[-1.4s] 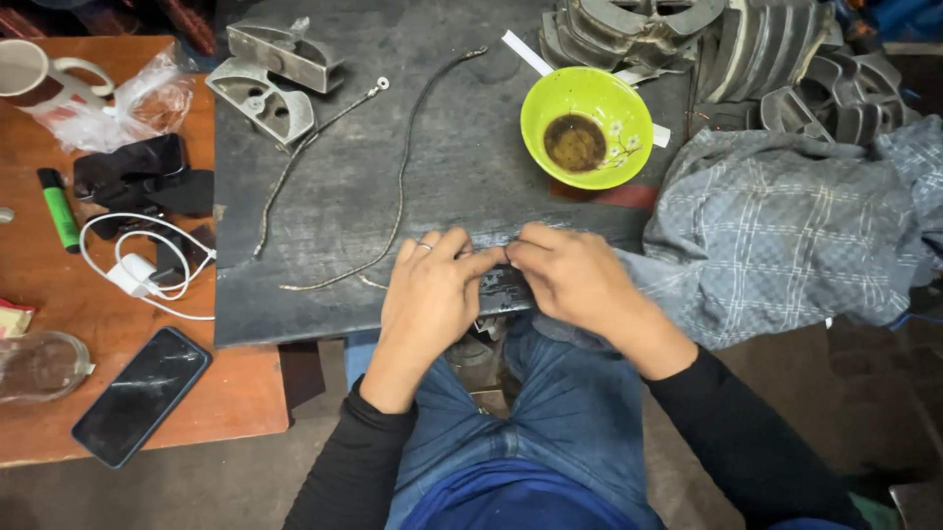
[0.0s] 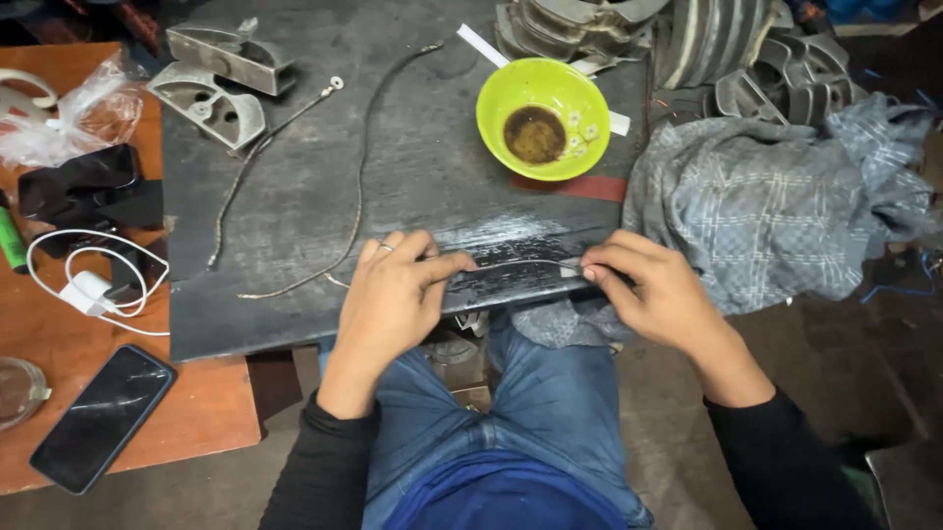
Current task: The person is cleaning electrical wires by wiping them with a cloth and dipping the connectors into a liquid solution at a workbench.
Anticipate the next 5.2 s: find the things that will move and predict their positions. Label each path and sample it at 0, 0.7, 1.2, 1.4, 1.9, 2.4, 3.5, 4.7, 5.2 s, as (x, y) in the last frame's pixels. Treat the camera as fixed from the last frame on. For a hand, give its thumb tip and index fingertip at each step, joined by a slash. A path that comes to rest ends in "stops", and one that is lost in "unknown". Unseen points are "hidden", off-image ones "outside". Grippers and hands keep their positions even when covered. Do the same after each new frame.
gray plaid cloth: (766, 209) (724, 230) (756, 210) stops
right hand: (589, 268)/(574, 266) (873, 67)/(860, 70) (544, 138)/(544, 140) (556, 134)/(548, 138) (565, 127)/(560, 121) (525, 239)/(518, 230) (513, 267)/(501, 268) (533, 257)/(535, 263) (512, 271)/(508, 273)

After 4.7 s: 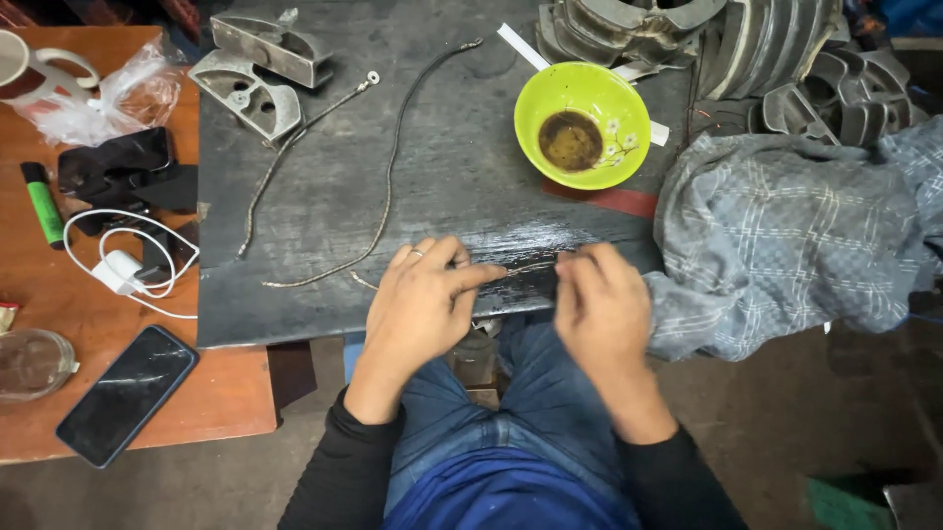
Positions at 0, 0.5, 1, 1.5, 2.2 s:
right hand: (562, 267)/(563, 272) (539, 279)/(535, 280) (513, 291)/(522, 273) (541, 298)/(544, 263) (571, 270)/(568, 275)

